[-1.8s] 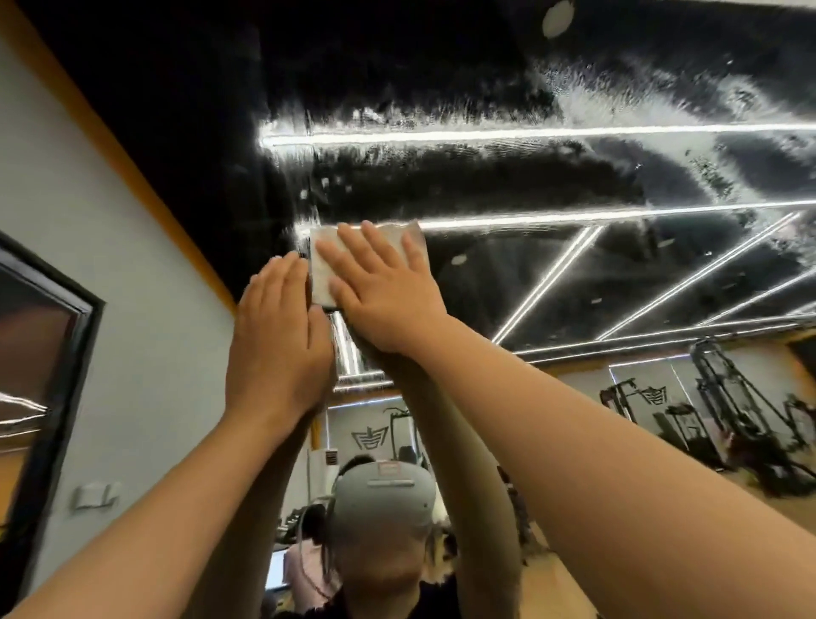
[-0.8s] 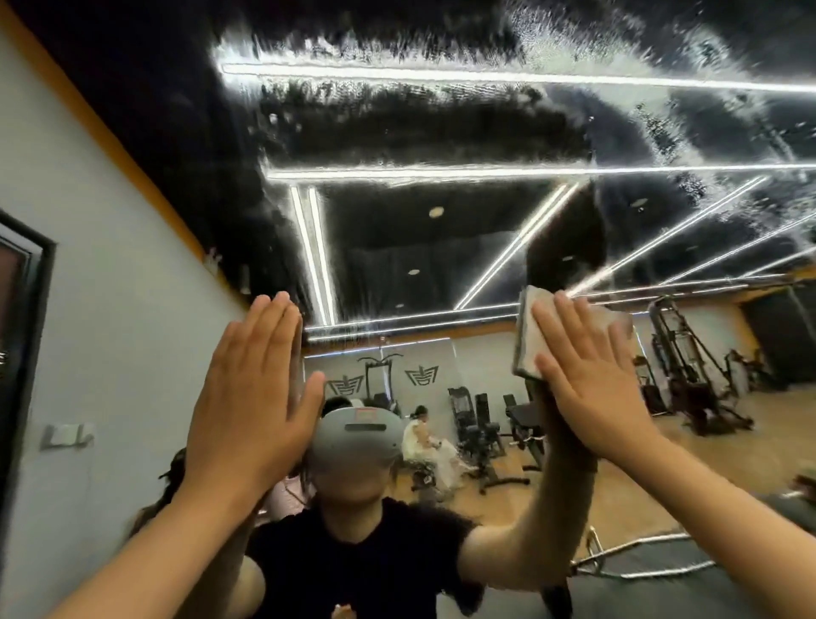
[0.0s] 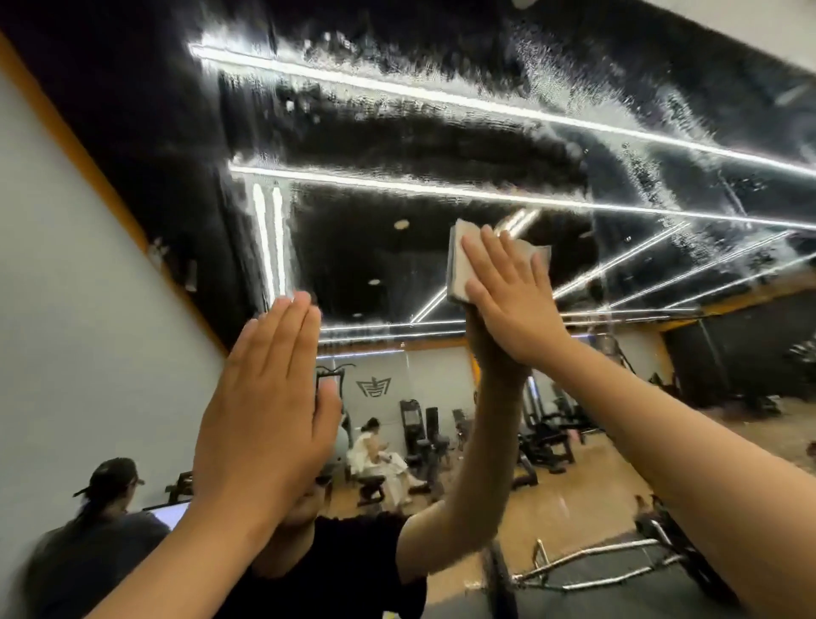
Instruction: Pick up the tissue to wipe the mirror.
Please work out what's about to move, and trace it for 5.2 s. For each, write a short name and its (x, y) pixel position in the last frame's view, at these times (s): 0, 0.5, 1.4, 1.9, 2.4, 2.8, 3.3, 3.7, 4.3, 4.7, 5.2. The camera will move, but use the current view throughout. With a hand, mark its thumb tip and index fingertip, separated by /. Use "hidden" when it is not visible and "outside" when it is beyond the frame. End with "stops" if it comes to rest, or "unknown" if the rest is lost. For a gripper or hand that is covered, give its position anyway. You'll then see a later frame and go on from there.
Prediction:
folded white tissue: (496, 265) (467, 428) (380, 400) (355, 333) (339, 437) (509, 367) (593, 372) (663, 567) (542, 347) outside (465, 369)
left hand: (329, 376)/(308, 309) (331, 375)/(304, 306) (273, 437)/(248, 366) (277, 512)/(258, 426) (298, 513)/(252, 423) (332, 537)/(323, 448) (334, 540)/(320, 453) outside/(335, 563) outside/(320, 590) stops
right hand: (469, 278)/(468, 234) (436, 454)/(427, 385) (339, 432)/(326, 365) (310, 354)/(304, 299) (294, 485)/(284, 413) (480, 387)/(470, 335) (573, 380)/(573, 334) (638, 592)/(636, 520) (519, 362)/(520, 314) outside/(517, 605) (434, 389)/(438, 333)

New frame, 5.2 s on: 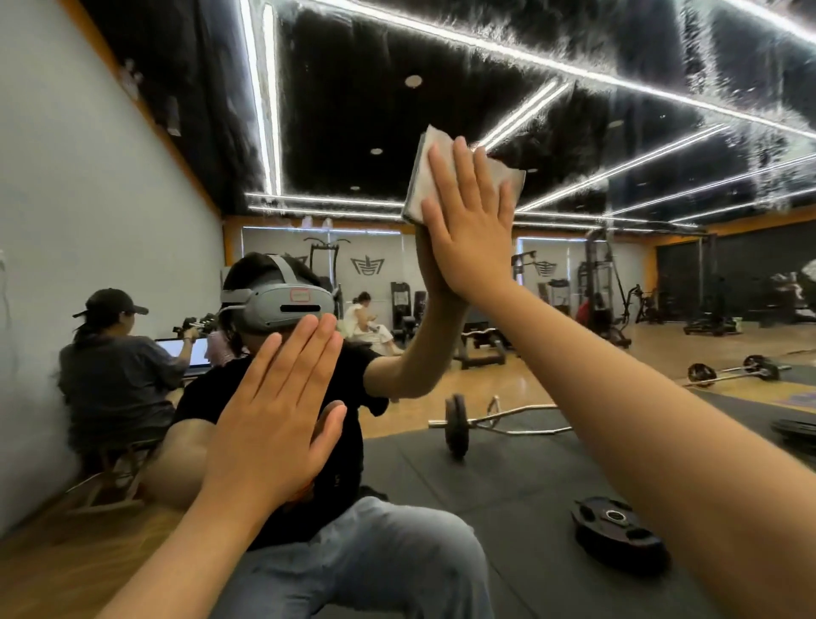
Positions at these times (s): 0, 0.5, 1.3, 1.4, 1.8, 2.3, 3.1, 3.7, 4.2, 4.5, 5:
folded white tissue: (460, 185) (421, 442) (332, 255) (336, 304) (354, 403) (528, 397) (470, 403) (580, 408) (573, 503) (502, 431) (493, 459)
left hand: (338, 399)/(328, 328) (326, 397)/(329, 327) (265, 387)/(241, 317) (265, 387)/(243, 317) (268, 385)/(243, 315) (292, 473)/(267, 409) (295, 476)/(266, 408) (298, 475)/(268, 405) (292, 547)/(228, 506) stops
right hand: (430, 199)/(441, 148) (396, 481)/(373, 429) (298, 284)/(287, 227) (301, 340)/(286, 282) (336, 439)/(309, 388) (497, 409)/(508, 359) (440, 443)/(427, 393) (555, 416)/(578, 378) (548, 504)/(579, 471) (470, 443)/(495, 397) (466, 480)/(468, 428)

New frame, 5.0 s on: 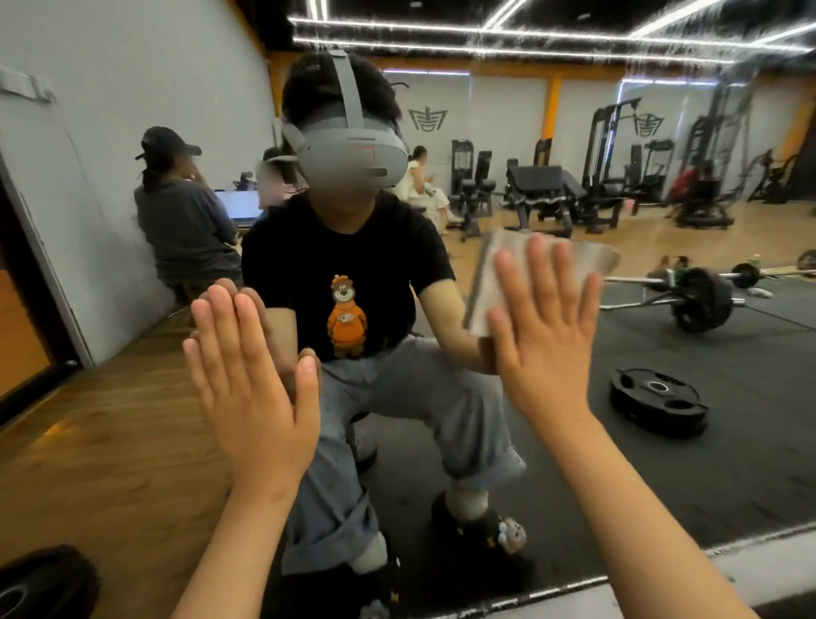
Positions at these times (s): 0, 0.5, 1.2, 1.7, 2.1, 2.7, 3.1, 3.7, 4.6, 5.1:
folded white tissue: (538, 283) (370, 353) (389, 134) (323, 446) (460, 228) (451, 439) (493, 332) (512, 459) (567, 445) (617, 314)
left hand: (299, 347)/(226, 293) (287, 353)/(227, 296) (215, 342)/(167, 264) (225, 347)/(165, 273) (230, 346)/(167, 272) (375, 421)/(365, 358) stops
right hand: (499, 305)/(511, 245) (320, 388)/(319, 331) (345, 161)/(358, 84) (315, 478)/(277, 444) (439, 252)/(449, 187) (414, 465)/(409, 420) (469, 346)/(488, 296) (484, 464)/(517, 428) (544, 451)/(585, 421) (592, 329)/(635, 292)

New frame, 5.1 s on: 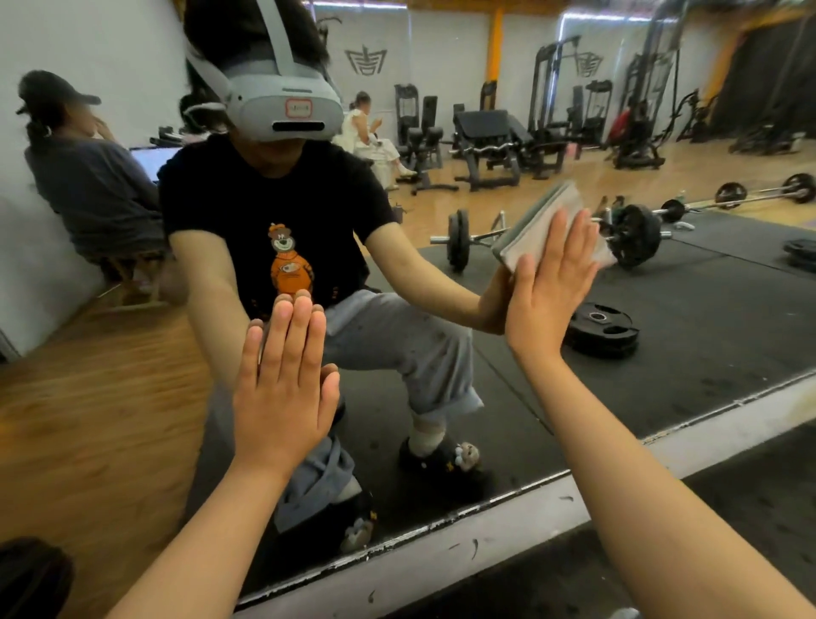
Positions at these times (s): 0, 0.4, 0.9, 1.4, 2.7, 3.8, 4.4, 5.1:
folded white tissue: (552, 235) (557, 376) (593, 159) (601, 256) (345, 417) (322, 539) (350, 399) (374, 529)
left hand: (332, 359)/(310, 301) (331, 359)/(309, 303) (333, 360)/(311, 302) (333, 361)/(313, 303) (199, 450)/(128, 414) (214, 452)/(122, 423) (291, 457)/(243, 408) (310, 441)/(260, 405)
right hand: (530, 251)/(568, 212) (546, 371)/(576, 362) (565, 163)/(608, 125) (581, 260)/(615, 234) (302, 444)/(325, 396) (334, 559)/(290, 547) (328, 427)/(312, 393) (383, 547)/(349, 527)

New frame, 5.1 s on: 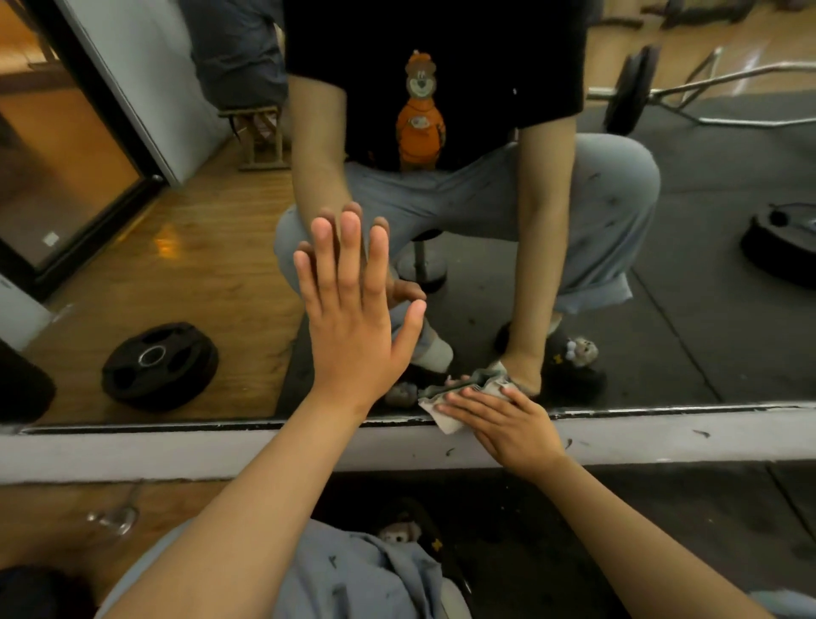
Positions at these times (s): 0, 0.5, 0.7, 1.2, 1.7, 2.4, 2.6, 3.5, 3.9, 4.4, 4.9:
folded white tissue: (469, 400) (650, 154) (625, 225) (556, 392) (598, 303) (629, 357) (624, 381) (802, 229) (725, 380) outside outside
left hand: (421, 288)/(368, 222) (450, 278)/(425, 196) (491, 283)/(486, 198) (525, 322)/(546, 247) (539, 311)/(553, 231) (572, 277)/(592, 203) (575, 276)/(595, 206) (635, 259)/(694, 171) (638, 258)/(685, 177) (756, 190)/(803, 84) outside
right hand: (475, 419)/(444, 390) (598, 186)/(639, 104) (564, 247)/(612, 179) (532, 405)/(534, 374) (551, 316)/(578, 264) (621, 358)/(669, 356) (620, 378)/(646, 385) (779, 236)/outside (722, 378)/(750, 386) outside outside

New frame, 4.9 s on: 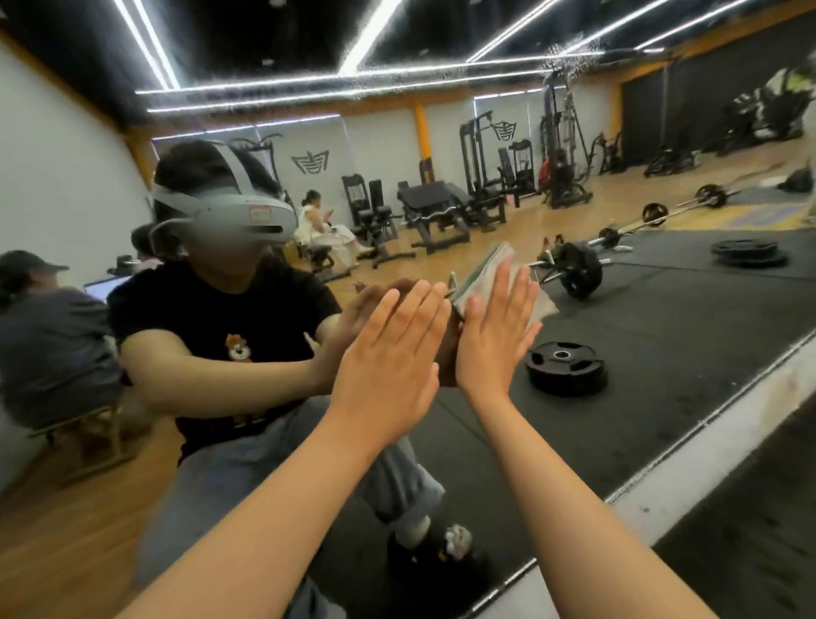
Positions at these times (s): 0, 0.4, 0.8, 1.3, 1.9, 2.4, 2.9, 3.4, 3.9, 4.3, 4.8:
folded white tissue: (504, 288) (553, 425) (574, 491) (569, 368) (532, 87) (538, 79) (542, 121) outside outside outside outside
left hand: (421, 361)/(431, 291) (453, 409)/(462, 351) (463, 409)/(466, 352) (480, 367)/(492, 306) (417, 95)/(409, 6) (421, 98)/(410, 5) (431, 90)/outside outside outside unknown
right hand: (479, 299)/(511, 264) (543, 432)/(564, 409) (567, 493)/(591, 486) (554, 365)/(581, 348) (500, 79)/(540, 35) (504, 90)/(527, 37) (511, 140)/(535, 87) outside outside outside outside

